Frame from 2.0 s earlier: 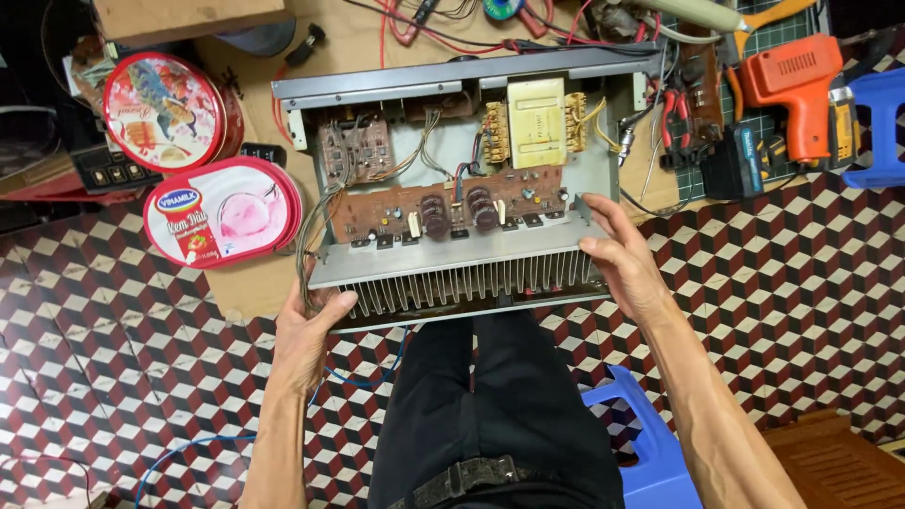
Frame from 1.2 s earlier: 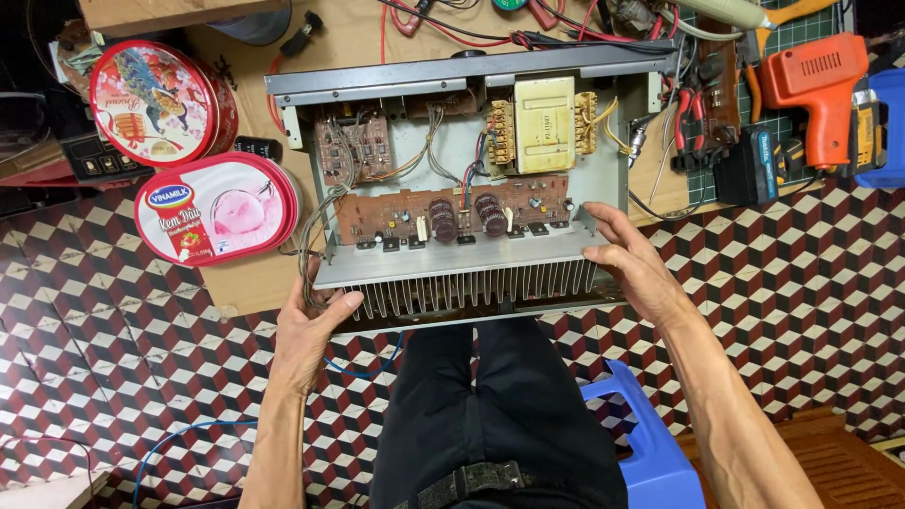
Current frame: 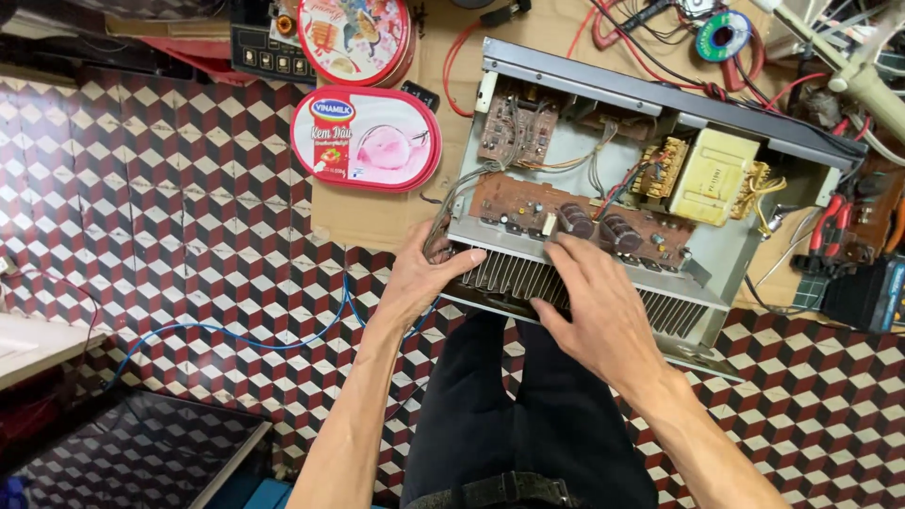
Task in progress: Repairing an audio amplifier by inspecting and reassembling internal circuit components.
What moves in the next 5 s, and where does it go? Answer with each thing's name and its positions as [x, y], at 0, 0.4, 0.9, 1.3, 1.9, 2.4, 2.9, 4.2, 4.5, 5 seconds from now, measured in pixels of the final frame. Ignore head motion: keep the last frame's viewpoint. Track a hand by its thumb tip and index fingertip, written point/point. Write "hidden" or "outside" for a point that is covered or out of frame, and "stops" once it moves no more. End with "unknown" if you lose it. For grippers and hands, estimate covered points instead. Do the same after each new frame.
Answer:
finned aluminium heatsink with circuit board: [587, 263] [569, 255] [548, 246] [544, 251] [552, 241] [554, 227] [541, 233] [578, 253] stops
amplifier rear metal panel: [587, 331] [587, 331] [587, 331] [587, 331] [587, 331] [543, 301] [528, 327] [582, 321] [580, 328] [586, 328]
left hand: [477, 256]/[454, 218] [479, 243]/[454, 202] [478, 231]/[437, 188] [470, 232]/[431, 186] [415, 285]/[423, 269] [533, 294]/[508, 278] [463, 299]/[452, 284] [454, 265]/[456, 250] [455, 268]/[451, 263] [465, 287]/[453, 274]
right hand: [545, 300]/[562, 245] [537, 302]/[535, 232] [543, 290]/[527, 225] [534, 292]/[525, 224] [544, 286]/[540, 224] [541, 265]/[547, 208] [532, 268]/[523, 207] [543, 291]/[539, 230] [541, 293]/[538, 234] [546, 296]/[538, 238]

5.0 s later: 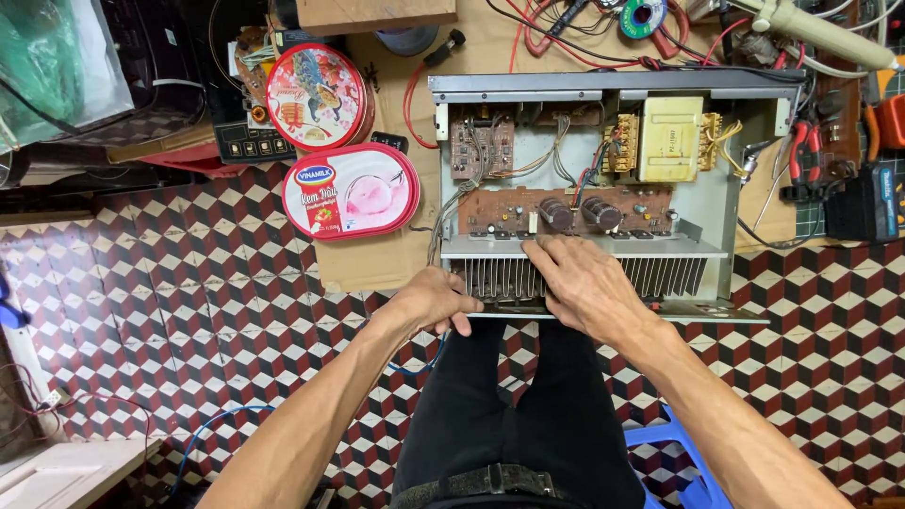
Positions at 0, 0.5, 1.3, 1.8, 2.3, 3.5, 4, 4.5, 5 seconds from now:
left hand: [476, 305]/[464, 296] [479, 304]/[471, 310] [475, 308]/[477, 301] [476, 307]/[477, 309] [471, 308]/[478, 305] [480, 309]/[482, 314] [480, 302]/[481, 307] stops
right hand: [552, 294]/[528, 241] [557, 293]/[532, 243] [558, 288]/[536, 241] [554, 292]/[533, 240] [552, 293]/[532, 241] [554, 296]/[531, 245] [549, 302]/[529, 248] [549, 316]/[557, 269] [583, 308]/[585, 299]

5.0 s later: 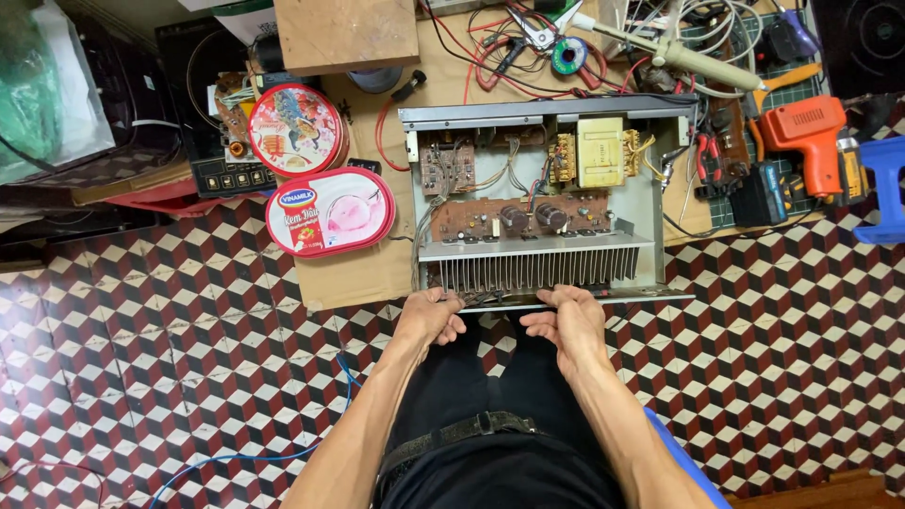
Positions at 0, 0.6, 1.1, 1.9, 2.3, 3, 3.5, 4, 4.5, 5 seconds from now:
right hand: [554, 292]/[554, 287] [525, 308]/[509, 299] [524, 305]/[503, 305] [526, 296]/[513, 302] [526, 293]/[511, 301] [530, 299]/[516, 297] [535, 293]/[521, 300] [536, 300]/[523, 303] [538, 298]/[525, 302] [538, 297]/[528, 297]

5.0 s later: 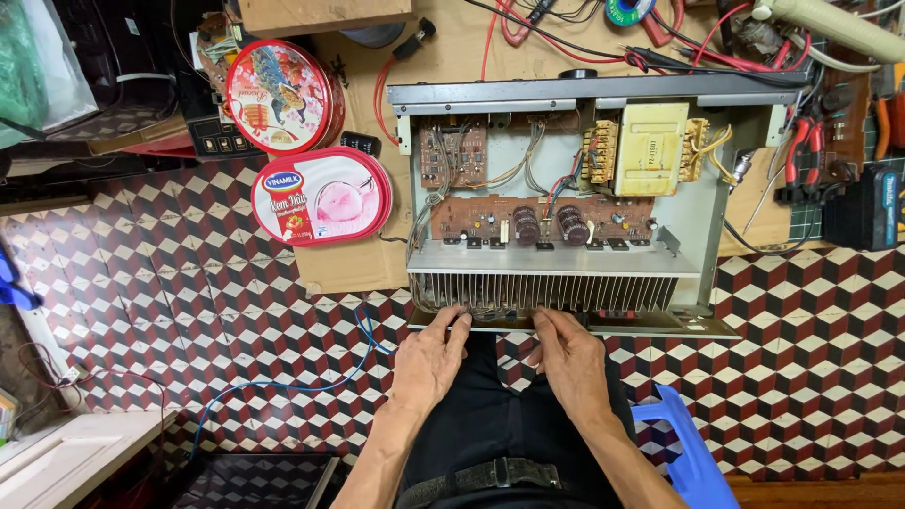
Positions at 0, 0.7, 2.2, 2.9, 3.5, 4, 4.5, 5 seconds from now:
amplifier rear metal panel: [573, 327] [564, 319] [545, 318] [560, 305] [555, 316] [562, 309] [581, 306] [578, 304]
left hand: [464, 320]/[462, 309] [463, 315]/[464, 303] [356, 301]/[367, 279] [409, 251]/[421, 250] [386, 270]/[373, 241] [392, 258]/[393, 226] [410, 243]/[410, 222] [471, 286]/[465, 254]
right hand: [539, 318]/[531, 311] [538, 315]/[538, 295] [524, 318]/[531, 292] [547, 304]/[553, 287] [543, 314]/[542, 299] [543, 310]/[538, 291] [550, 306]/[548, 287] [552, 308]/[550, 285]

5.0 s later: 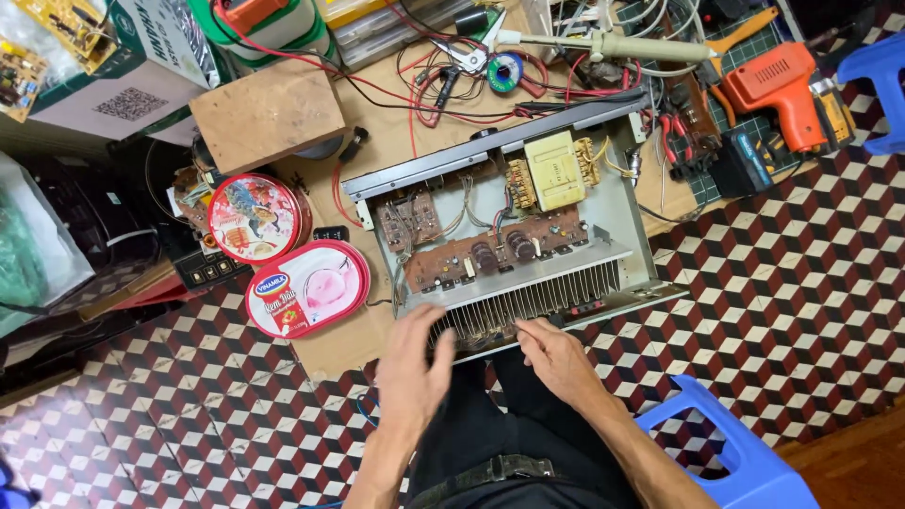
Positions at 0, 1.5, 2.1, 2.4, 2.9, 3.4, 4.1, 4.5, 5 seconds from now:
finned aluminium heatsink with circuit board: [509, 277] [504, 278] [501, 275] [502, 285] [497, 297] [497, 297] [497, 297] [495, 287] [487, 286]
amplifier rear metal panel: [544, 328] [545, 332] [540, 325] [541, 331] [536, 340] [534, 342] [535, 338] [527, 338] [516, 341]
left hand: [447, 335]/[435, 310] [502, 313]/[499, 277] [527, 321]/[523, 269] [499, 337]/[498, 296] [487, 396]/[473, 361] [484, 377]/[469, 343] [494, 376]/[473, 344] stops
right hand: [524, 337]/[517, 319] [518, 340]/[511, 323] [518, 338]/[511, 332] [514, 341]/[505, 327] [517, 341]/[513, 329] [513, 344]/[507, 328] [547, 332]/[536, 302] [525, 327]/[487, 282] [525, 316]/[490, 278]

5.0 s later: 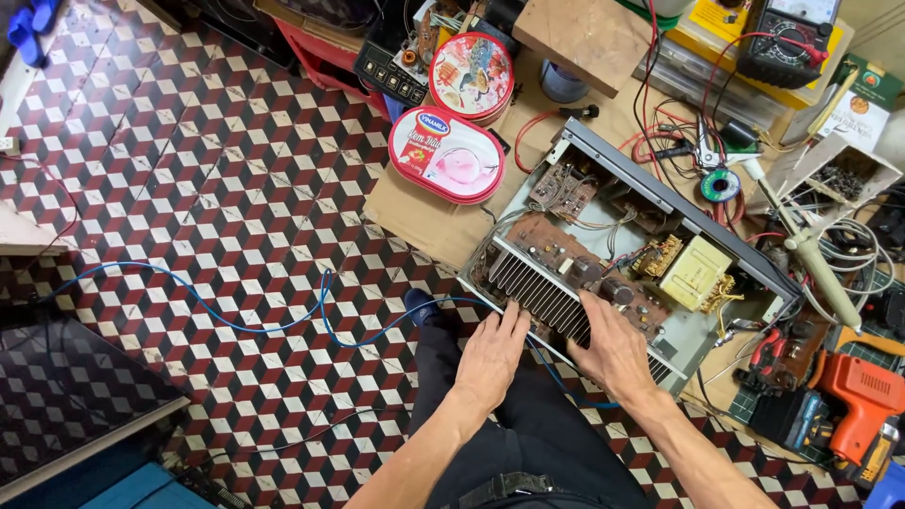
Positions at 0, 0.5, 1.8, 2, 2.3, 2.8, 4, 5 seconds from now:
right hand: [570, 343]/[584, 292] [570, 338]/[582, 286] [575, 340]/[587, 288] [576, 334]/[590, 285] [575, 335]/[589, 283] [574, 332]/[589, 282] [574, 332]/[590, 284] [658, 335]/[687, 296]

